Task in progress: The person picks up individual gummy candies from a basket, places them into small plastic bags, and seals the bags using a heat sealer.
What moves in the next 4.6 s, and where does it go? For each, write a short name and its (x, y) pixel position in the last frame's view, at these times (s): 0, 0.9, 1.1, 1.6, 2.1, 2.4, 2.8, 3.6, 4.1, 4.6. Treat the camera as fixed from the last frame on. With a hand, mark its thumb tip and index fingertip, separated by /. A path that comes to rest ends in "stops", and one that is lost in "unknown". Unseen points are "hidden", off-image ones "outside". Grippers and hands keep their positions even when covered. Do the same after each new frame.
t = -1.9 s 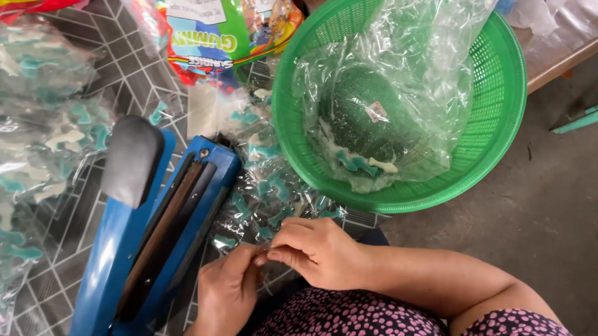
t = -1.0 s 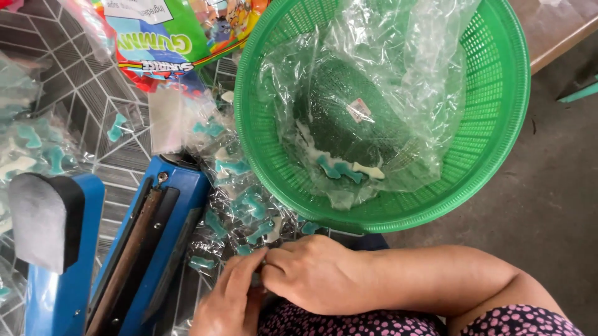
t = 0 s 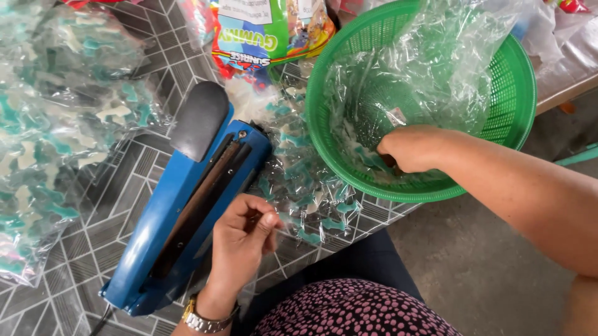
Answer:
small clear plastic bag: (277, 238) (276, 223) (279, 222) (278, 245) (272, 251) (279, 251) (279, 260) (284, 253) (280, 256) (269, 249)
teal and white gummy candy: hidden (298, 171) (288, 186) (284, 211) (276, 222) (281, 240) (269, 234) (270, 227) (275, 233) (263, 227)
teal and white gummy candy: hidden hidden hidden hidden hidden hidden hidden (366, 130) (292, 176) hidden
left hand: (274, 214)/(271, 216) (274, 213)/(278, 195) (272, 216)/(276, 194) (272, 225)/(282, 212) (271, 222)/(274, 204) (278, 238)/(275, 203) (281, 248)/(277, 219) (276, 241)/(276, 215) (280, 250)/(281, 219) (270, 240)/(270, 220)
right hand: (412, 156)/(405, 167) (303, 170)/(305, 154) (292, 184)/(292, 169) (284, 203)/(280, 200) (277, 221)/(277, 214) (276, 225)/(284, 230) (349, 127)/(345, 125) (375, 143)/(355, 132) (293, 181)/(284, 164) (326, 168)/(324, 129)

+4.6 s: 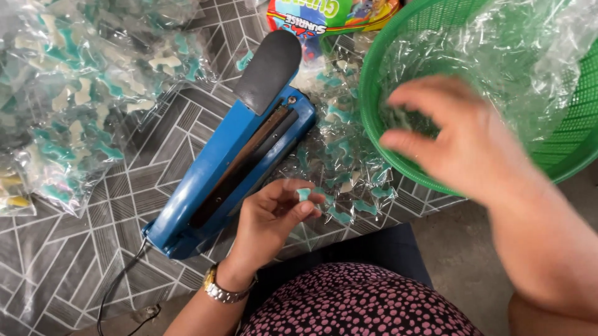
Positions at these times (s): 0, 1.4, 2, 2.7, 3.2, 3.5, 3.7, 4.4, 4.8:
small clear plastic bag: (308, 217) (311, 181) (313, 179) (267, 182) (260, 194) (265, 194) (275, 175) (225, 195) (195, 173)
teal and white gummy candy: (304, 194) (312, 208) (310, 213) (309, 204) (312, 213) (307, 215) (291, 213) (239, 207) (234, 207)
left hand: (311, 207)/(312, 188) (312, 213)/(306, 209) (316, 222)/(309, 228) (300, 205)/(298, 201) (296, 214)/(279, 192) (287, 209)/(278, 196) (296, 209)/(283, 191) (241, 216)/(248, 210) (223, 214)/(237, 233)
right hand: (385, 141)/(388, 101) (308, 198)/(309, 195) (305, 202)/(307, 201) (308, 207)/(311, 209) (308, 200)/(308, 204) (311, 223)/(312, 213) (305, 217)/(305, 209) (263, 189)/(225, 190) (236, 250)/(206, 200)

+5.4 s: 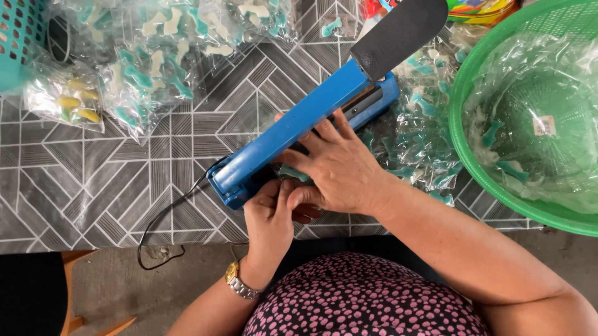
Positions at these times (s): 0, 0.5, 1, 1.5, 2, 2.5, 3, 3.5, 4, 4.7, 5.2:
small clear plastic bag: (275, 140) (288, 150) stops
left hand: (287, 182)/(300, 200) (293, 177)/(310, 183) (292, 177)/(309, 181) (291, 175)/(308, 183) (289, 175)/(307, 183) (304, 179)/(321, 181) (298, 173)/(316, 184) (297, 172)/(311, 184) (302, 172)/(308, 189) (298, 172)/(312, 185) (295, 174)/(306, 185)
right hand: (289, 209)/(270, 150) (338, 125)/(344, 126) (313, 31)/(354, 34) (315, 32)/(350, 31) (314, 42)/(341, 28) (324, 42)/(337, 42) (328, 43)/(337, 40) (329, 45)/(336, 39) (329, 45)/(336, 38) (328, 40)/(338, 42) (328, 26)/(339, 26)

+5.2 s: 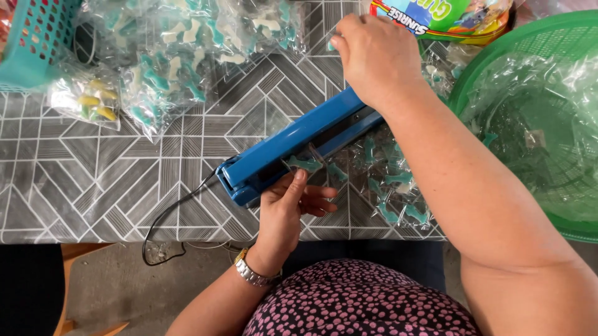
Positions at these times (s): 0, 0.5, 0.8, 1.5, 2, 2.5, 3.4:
left hand: (301, 172)/(310, 184) (303, 172)/(312, 183) (305, 172)/(311, 185) (300, 177)/(314, 184) (300, 165)/(318, 172) (312, 197)/(312, 219) (203, 181)/(176, 167)

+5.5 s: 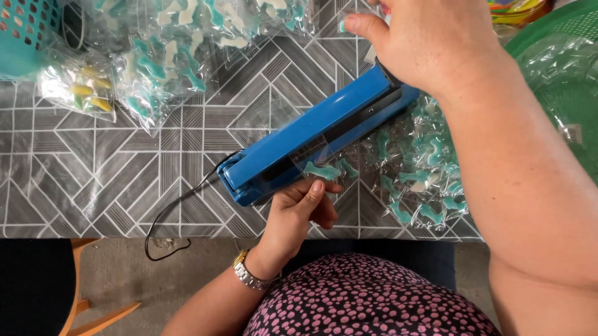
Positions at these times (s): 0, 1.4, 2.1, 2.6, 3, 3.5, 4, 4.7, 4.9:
left hand: (319, 183)/(340, 192) (324, 183)/(333, 195) (325, 184)/(339, 167) (327, 184)/(340, 172) (328, 186)/(338, 168) (327, 186)/(338, 182) (327, 188)/(337, 182) (320, 191)/(334, 177) (322, 191)/(333, 177)

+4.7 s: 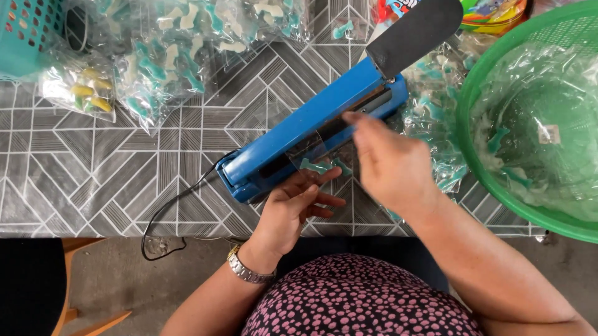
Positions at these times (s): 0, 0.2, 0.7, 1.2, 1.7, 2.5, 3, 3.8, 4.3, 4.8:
small clear plastic bag: (305, 149) (304, 149) (302, 149) (302, 150) (304, 147) (320, 158) (380, 172) (369, 176) (375, 184) (370, 179)
teal and white gummy candy: (316, 166) (315, 167) (315, 168) (315, 169) (316, 163) (332, 216) hidden hidden hidden hidden
teal and white gummy candy: (497, 140) (497, 140) (497, 140) (497, 140) (497, 140) (497, 140) (497, 140) (522, 118) (418, 147) (385, 159)
left hand: (316, 187)/(329, 174) (317, 187)/(328, 174) (316, 191)/(326, 181) (315, 180)/(315, 158) (311, 171)/(306, 145) (330, 172)/(336, 156) (369, 175)/(367, 172) (367, 167)/(362, 177) (376, 175)/(370, 181) (373, 180)/(366, 174)
right hand: (359, 134)/(352, 140) (338, 160)/(318, 131) (306, 174)/(296, 167) (339, 156)/(314, 134) (357, 142)/(340, 128) (344, 216)/(345, 208) (392, 169)/(394, 152) (519, 121)/(532, 114) (430, 149)/(441, 130) (398, 172)/(394, 146)

